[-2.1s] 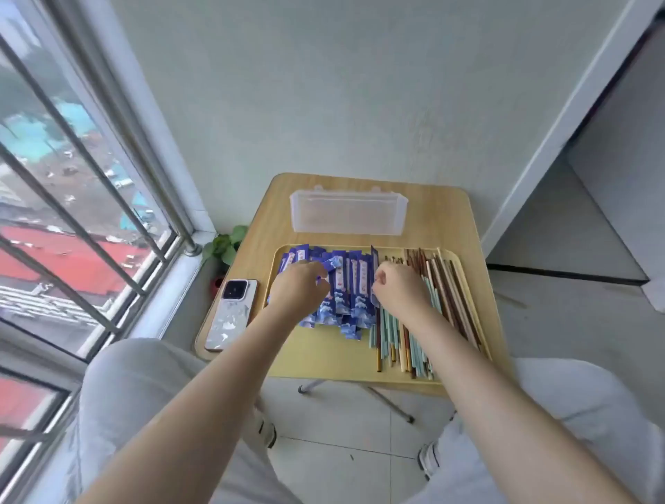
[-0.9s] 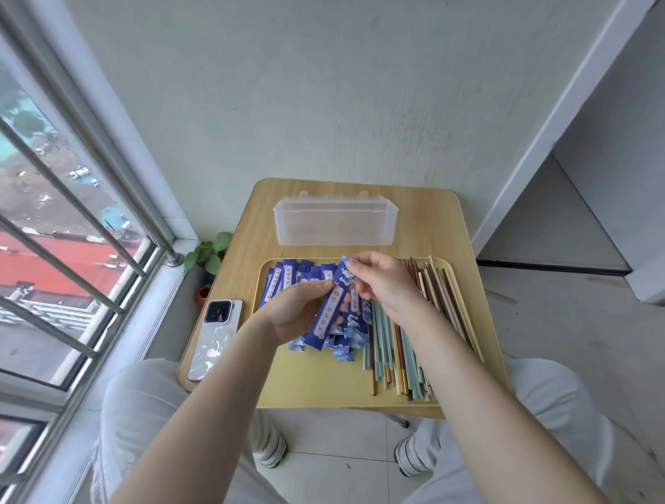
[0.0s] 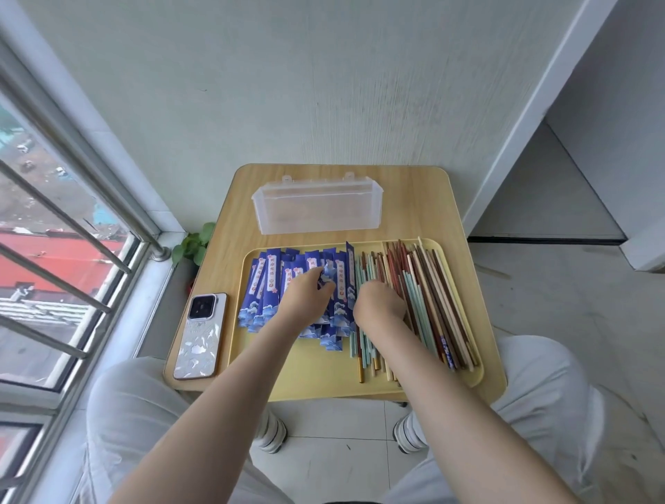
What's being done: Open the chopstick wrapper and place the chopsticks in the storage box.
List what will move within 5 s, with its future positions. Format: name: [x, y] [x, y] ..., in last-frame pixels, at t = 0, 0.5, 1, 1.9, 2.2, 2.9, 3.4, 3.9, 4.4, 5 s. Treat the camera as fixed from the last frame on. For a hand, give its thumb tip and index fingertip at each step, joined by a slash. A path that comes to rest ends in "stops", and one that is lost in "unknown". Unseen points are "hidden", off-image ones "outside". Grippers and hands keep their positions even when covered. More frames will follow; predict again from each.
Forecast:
blue paper chopstick wrapper: [317, 291] [297, 282] [266, 272] [308, 336] [308, 338] [304, 337] [306, 318] [299, 283] [312, 212] [315, 203]
mint green chopstick: [364, 296] [358, 269] [346, 254] [310, 319] [309, 320] [306, 319] [308, 303] [304, 270] [319, 210] [324, 200]
mint green chopstick: hidden hidden hidden hidden [363, 313] [354, 247] [351, 212] [309, 264] [321, 210] [325, 201]
left hand: [327, 280]/[323, 281] [325, 266]/[312, 259] [302, 262]/[302, 249] [317, 276]/[322, 298] [313, 276]/[324, 301] [312, 273]/[319, 299] [320, 255]/[329, 289] [314, 227]/[325, 262] [311, 186]/[313, 206] [286, 216]/[288, 219]
right hand: [372, 305]/[373, 298] [358, 273]/[362, 280] [370, 245]/[352, 248] [373, 310]/[370, 308] [369, 312]/[368, 307] [347, 249]/[338, 240] [344, 215]/[336, 224] [322, 224]/[316, 212] [325, 199]/[322, 197] [360, 184]/[356, 182]

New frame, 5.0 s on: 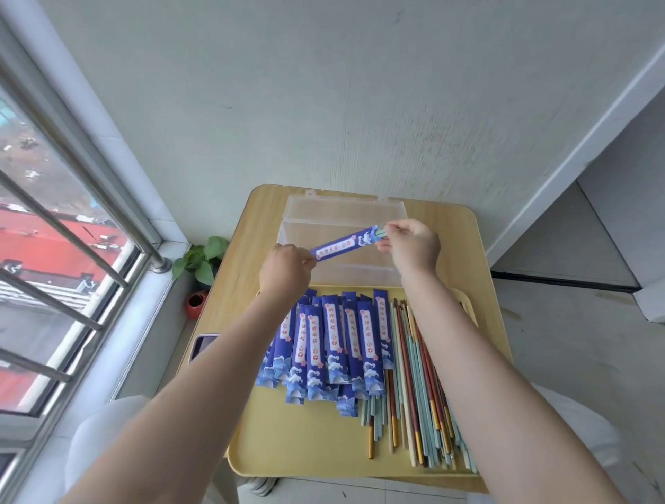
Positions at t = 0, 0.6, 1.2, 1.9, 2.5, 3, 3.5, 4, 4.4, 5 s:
blue paper chopstick wrapper: [341, 245] [321, 282] stops
blue paper chopstick wrapper: hidden hidden [331, 324] [336, 322] [343, 316] [349, 367] [347, 374] [356, 355] [364, 330] [371, 360]
left hand: [307, 254]/[308, 257] [308, 261]/[311, 262] [323, 320]/[314, 330] [336, 306]/[327, 319] [328, 285]/[351, 291] [354, 324]/[366, 358] [357, 328]/[363, 363] [357, 323]/[371, 342] [354, 320]/[341, 314] [410, 354]/[389, 358]
right hand: [392, 229]/[389, 227] [378, 249]/[376, 255] [318, 342]/[343, 339] [349, 322]/[346, 329] [362, 333]/[365, 332] [430, 358]/[430, 345] [420, 348]/[420, 336] [407, 355]/[412, 354] [394, 329]/[390, 333] [448, 344]/[450, 357]

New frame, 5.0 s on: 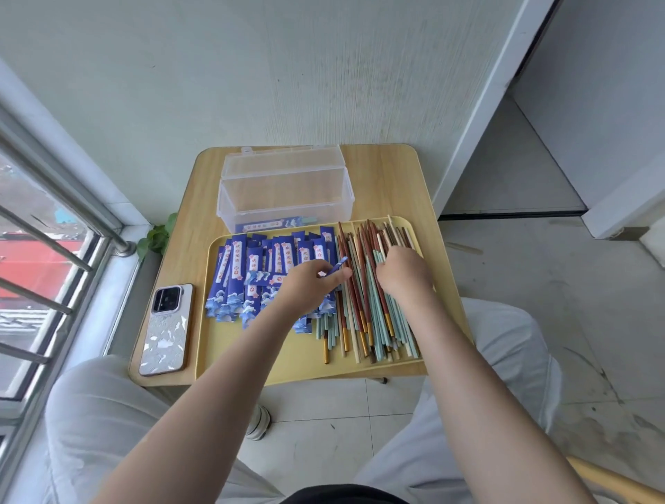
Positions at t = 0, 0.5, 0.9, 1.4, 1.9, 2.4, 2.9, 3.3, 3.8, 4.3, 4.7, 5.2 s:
blue paper chopstick wrapper: [317, 281] [335, 291] [329, 289] [293, 299] [285, 271] [291, 268] [302, 295] [310, 299] [324, 310] [323, 311] [316, 295] [288, 283]
mint green chopstick: hidden hidden [380, 291] [365, 252] [363, 206] [355, 207] [319, 263] [316, 285] [328, 297] [327, 297] [318, 281] [282, 271]
mint green chopstick: hidden hidden hidden hidden hidden hidden hidden hidden hidden [367, 294] [364, 273] [342, 241]
left hand: [350, 268]/[334, 277] [365, 290]/[349, 289] [352, 279]/[345, 284] [305, 270]/[304, 268] [309, 236]/[302, 231] [320, 248]/[314, 251] [320, 246]/[335, 269] [322, 251]/[337, 273] [337, 269]/[345, 280] [334, 267]/[342, 279] [334, 259]/[333, 266] [298, 243]/[303, 249]
right hand: [387, 260]/[390, 269] [370, 276]/[380, 276] [372, 270]/[383, 279] [366, 243]/[353, 231] [356, 207]/[343, 213] [342, 208]/[337, 212] [330, 223]/[319, 241] [350, 234]/[341, 237] [371, 285]/[373, 277] [362, 281]/[367, 275] [363, 249]/[364, 262] [335, 245]/[331, 240]

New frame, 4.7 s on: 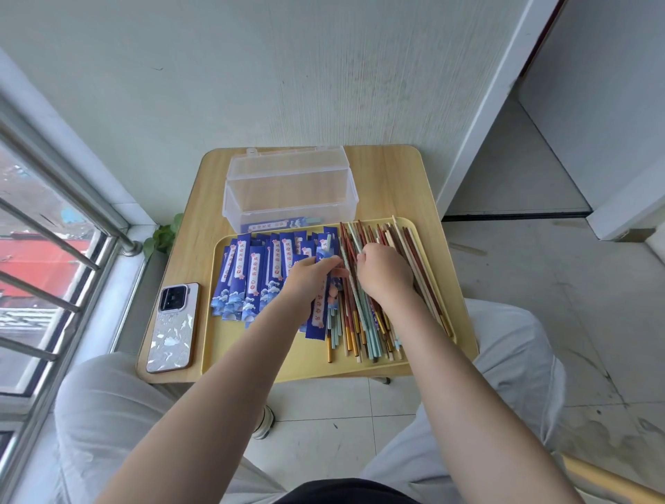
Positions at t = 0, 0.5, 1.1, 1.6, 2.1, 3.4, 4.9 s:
blue paper chopstick wrapper: [320, 294] [293, 282] [297, 290] [299, 288] [304, 204] [272, 225] [272, 225]
mint green chopstick: [322, 281] [287, 271] [304, 281] [304, 277] [312, 202] hidden hidden
mint green chopstick: [368, 272] [346, 241] [360, 218] [308, 272] [313, 203] hidden hidden
left hand: [337, 259]/[337, 266] [302, 242]/[307, 249] [322, 287]/[306, 288] [322, 269]/[311, 275] [312, 216]/[281, 182] [306, 277]/[292, 264] [317, 270]/[315, 269]
right hand: [367, 249]/[367, 262] [339, 245]/[335, 240] [384, 192]/[368, 204] [323, 223]/[322, 231] [341, 191]/[341, 188] [315, 239]/[319, 254] [345, 288]/[364, 293]

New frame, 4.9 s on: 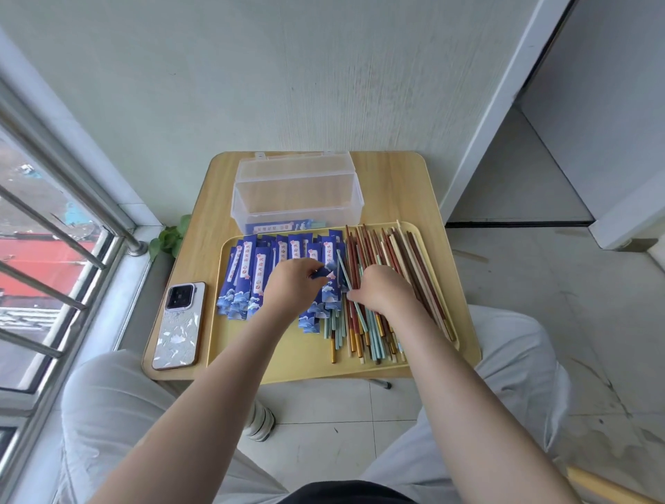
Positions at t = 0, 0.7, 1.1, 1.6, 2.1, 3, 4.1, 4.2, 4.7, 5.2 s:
blue paper chopstick wrapper: [306, 286] [299, 293] [293, 298] [305, 302] [312, 305] [330, 294] [338, 313] [337, 313] [275, 281] [286, 286]
mint green chopstick: [352, 291] [374, 237] [368, 227] [343, 257] [320, 290] [337, 285] [345, 299] [345, 298] [288, 273] [296, 279]
mint green chopstick: hidden hidden hidden hidden hidden hidden [384, 297] [384, 297] [345, 249] [309, 270]
left hand: [323, 271]/[321, 271] [309, 267]/[320, 277] [322, 280]/[307, 285] [336, 281]/[322, 286] [336, 280]/[328, 281] [349, 290]/[342, 287] [363, 294]/[362, 287] [365, 293]/[361, 289] [308, 263]/[301, 274] [322, 272]/[300, 282]
right hand: [350, 290]/[369, 295] [377, 240]/[373, 236] [391, 206]/[380, 220] [351, 231]/[364, 212] [371, 254]/[365, 260] [375, 292]/[359, 257] [383, 283]/[389, 278] [374, 280]/[387, 280] [349, 239]/[342, 243] [325, 244]/[327, 249]

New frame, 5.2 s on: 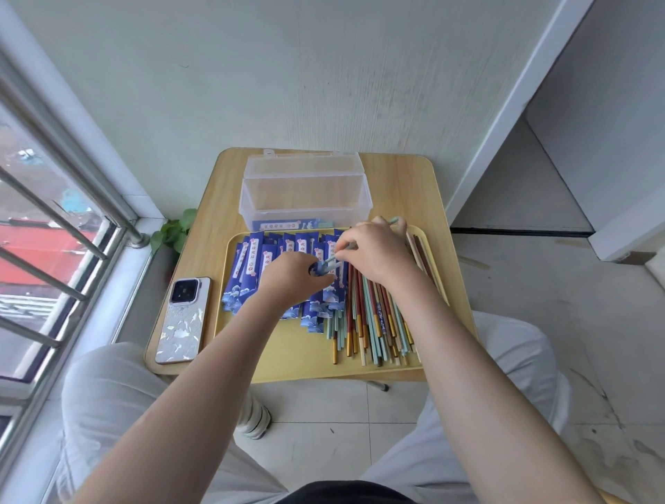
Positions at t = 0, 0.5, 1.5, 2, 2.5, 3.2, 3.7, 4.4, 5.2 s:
blue paper chopstick wrapper: [293, 285] [312, 276] [299, 200] [287, 223] stops
blue paper chopstick wrapper: hidden hidden hidden hidden [329, 270] [341, 262] [340, 255] [341, 299] [337, 298]
mint green chopstick: [303, 279] [316, 269] [309, 198] hidden hidden hidden hidden hidden hidden
mint green chopstick: [317, 270] [318, 269] [310, 199] hidden hidden hidden hidden hidden hidden
left hand: [330, 272]/[307, 281] [335, 267]/[322, 275] [293, 229]/[281, 197] [286, 231]/[282, 198] [316, 266]/[307, 265] [326, 262]/[330, 240] [352, 250]/[344, 272] [352, 269]/[360, 291] [347, 266]/[354, 290]
right hand: [334, 245]/[336, 250] [339, 243]/[320, 234] [329, 184]/[324, 187] [327, 192]/[337, 207] [333, 266]/[337, 266] [332, 253]/[329, 259] [362, 241]/[362, 239] [375, 293]/[377, 284] [376, 300]/[373, 292]

